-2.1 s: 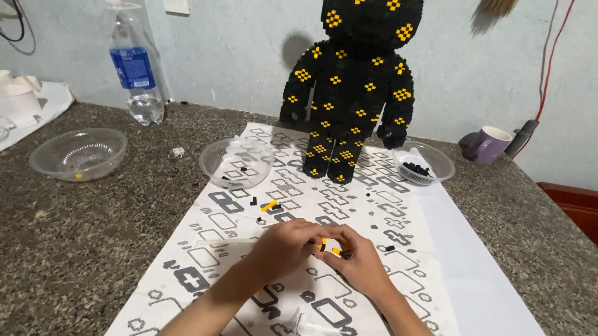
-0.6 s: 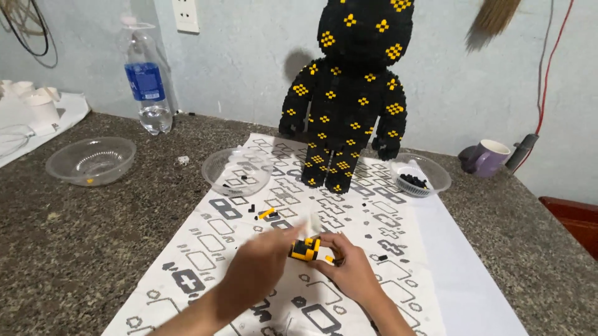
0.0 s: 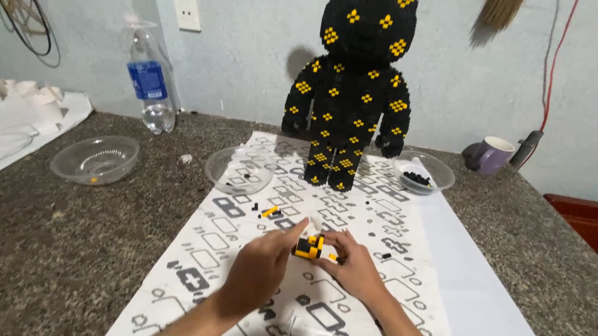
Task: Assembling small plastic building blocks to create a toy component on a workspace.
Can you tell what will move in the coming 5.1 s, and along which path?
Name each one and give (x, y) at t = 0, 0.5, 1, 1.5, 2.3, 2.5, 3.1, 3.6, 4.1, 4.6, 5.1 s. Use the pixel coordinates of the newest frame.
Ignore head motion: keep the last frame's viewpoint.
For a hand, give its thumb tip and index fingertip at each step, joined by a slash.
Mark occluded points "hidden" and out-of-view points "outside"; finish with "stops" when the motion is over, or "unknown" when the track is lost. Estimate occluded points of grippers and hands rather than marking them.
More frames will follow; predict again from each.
black and yellow block assembly: (308, 246) (315, 236) (312, 231) (305, 233) (292, 235) (295, 239) (301, 245) (294, 246) (293, 251) stops
small white plastic hammer: (311, 227) (263, 210) hidden hidden hidden (231, 242) stops
thin black block strip with yellow tip: (335, 259) (335, 259) (335, 259) (337, 255) (339, 251) (338, 248) (337, 239) (323, 245) (314, 248) (320, 255) (324, 240)
left hand: (292, 241)/(304, 219) (259, 212)/(266, 208) (286, 228)/(288, 219) (309, 251)/(313, 228) (299, 251)/(303, 230) (298, 256)/(305, 237) (306, 265)/(311, 243) (314, 258)/(318, 239) (305, 246)/(310, 243) (313, 250)/(314, 252) (297, 230)/(302, 222)
right hand: (313, 261)/(319, 237) (322, 252)/(328, 224) (319, 245)/(321, 220) (318, 248)/(316, 224) (329, 257)/(326, 244) (333, 251)/(328, 243) (339, 240)/(333, 235) (330, 251)/(329, 244) (323, 251)/(317, 244) (322, 251)/(319, 242) (328, 242)/(324, 234)

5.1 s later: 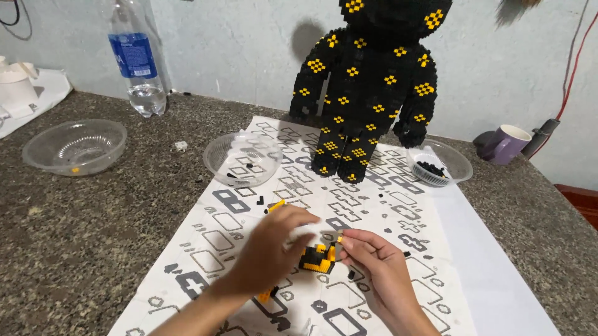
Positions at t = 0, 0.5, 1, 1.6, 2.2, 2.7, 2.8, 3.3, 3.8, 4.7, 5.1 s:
thin black block strip with yellow tip: (339, 239) (334, 247) (362, 240) stops
left hand: (315, 232)/(318, 221) (326, 250)/(331, 252) (307, 227)/(309, 226) (315, 263)/(315, 259) (313, 264)/(312, 264) (315, 263)/(314, 262) (313, 262)/(314, 262) (313, 262)/(314, 263) (313, 263)/(314, 266) (317, 268)/(314, 267) (308, 263)/(311, 267)
right hand: (345, 243)/(340, 233) (336, 251)/(335, 234) (324, 276)/(326, 229) (318, 273)/(320, 243) stops

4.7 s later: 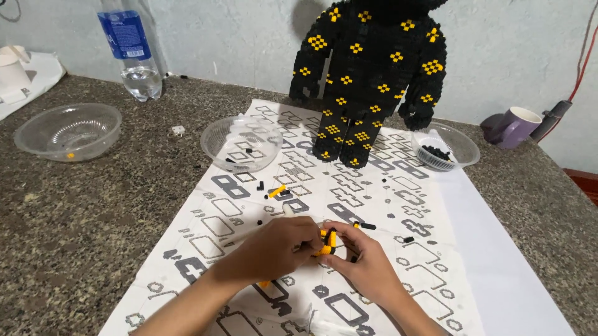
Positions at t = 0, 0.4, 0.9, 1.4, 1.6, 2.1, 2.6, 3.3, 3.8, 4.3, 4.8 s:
small white plastic hammer: (285, 212) (285, 212) (285, 212) (285, 212) (285, 212) (285, 212) (285, 212) (269, 209) (314, 227) (319, 238) (320, 237)
left hand: (319, 253)/(316, 252) (310, 248)/(313, 252) (313, 249)/(313, 252) (310, 247)/(304, 254) (313, 245)/(312, 252) (309, 237)/(323, 237) (306, 240)/(320, 236) (243, 213)/(255, 222) (300, 261)/(309, 222) (305, 274)/(316, 227) (306, 265)/(314, 224)

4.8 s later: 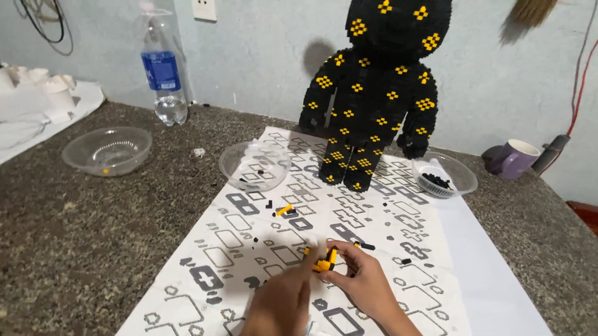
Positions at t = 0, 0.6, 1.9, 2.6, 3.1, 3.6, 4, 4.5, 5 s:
black and yellow block assembly: (323, 259) (324, 259) (324, 259) (337, 241) (331, 246) (326, 257) stops
small white plastic hammer: (320, 250) (317, 239) (314, 241) (261, 227) (248, 244) stops
left hand: (307, 278)/(317, 241) (302, 287)/(311, 242) (303, 284)/(307, 240) (250, 236)/(260, 232) (299, 247)/(298, 256) (322, 252)/(325, 251) (322, 265)/(325, 258) (320, 264)/(323, 265) (322, 268)/(322, 267)
right hand: (321, 276)/(323, 247) (321, 275)/(323, 246) (320, 276)/(323, 248) (342, 254)/(345, 227) (334, 261)/(341, 231) (324, 274)/(330, 245) stops

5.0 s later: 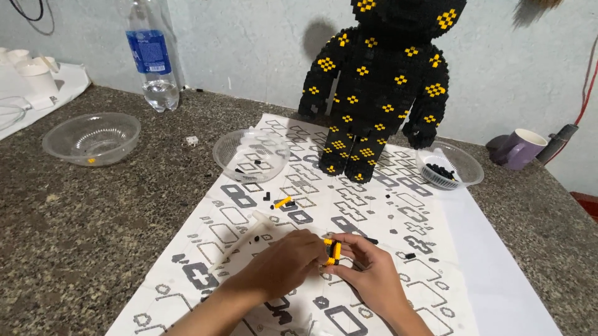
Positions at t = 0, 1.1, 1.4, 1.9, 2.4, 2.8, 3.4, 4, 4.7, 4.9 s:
black and yellow block assembly: (331, 252) (330, 255) (331, 255) (322, 252) (327, 252) (327, 253) (327, 252) (327, 252) (328, 243) (339, 235)
small white plastic hammer: (243, 239) (243, 239) (243, 239) (256, 222) (318, 238) (322, 238) (322, 239) (321, 233) (294, 212) (273, 219)
left hand: (323, 264)/(323, 263) (324, 258)/(327, 253) (324, 260)/(327, 252) (236, 239)/(245, 230) (311, 248)/(318, 228) (314, 264)/(320, 230) (317, 264)/(318, 232) (313, 263)/(312, 229) (284, 224)/(295, 200) (260, 233)/(269, 214)
right hand: (324, 272)/(330, 241) (323, 272)/(327, 239) (324, 271)/(327, 240) (322, 269)/(329, 241) (323, 270)/(330, 238) (322, 271)/(330, 240) (322, 270)/(329, 240) (320, 271)/(329, 241) (334, 260)/(338, 229) (348, 248)/(348, 219)

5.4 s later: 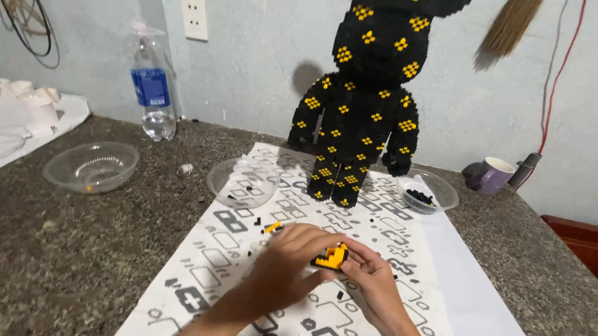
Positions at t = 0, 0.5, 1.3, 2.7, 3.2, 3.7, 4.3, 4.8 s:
black and yellow block assembly: (331, 258) (329, 262) (341, 258) (328, 278) (330, 277) (329, 273) (327, 279) (327, 279)
small white plastic hammer: (253, 253) (241, 270) stops
small yellow block plate with black edge: (258, 309) (258, 309) (258, 309) (258, 309) (258, 309) (286, 261) (324, 261) (328, 258)
left hand: (340, 276)/(346, 242) (335, 275)/(338, 246) (328, 266)/(333, 234) (272, 226)/(274, 220) (277, 285)/(289, 269) (290, 273)/(296, 267) (321, 264)/(325, 255) (326, 267)/(332, 253)
right hand: (340, 264)/(338, 240) (343, 264)/(337, 245) (356, 261)/(345, 238) (308, 295)/(323, 252) (322, 292)/(330, 251) (320, 282)/(329, 254) (323, 278)/(323, 275) (336, 266)/(331, 267)

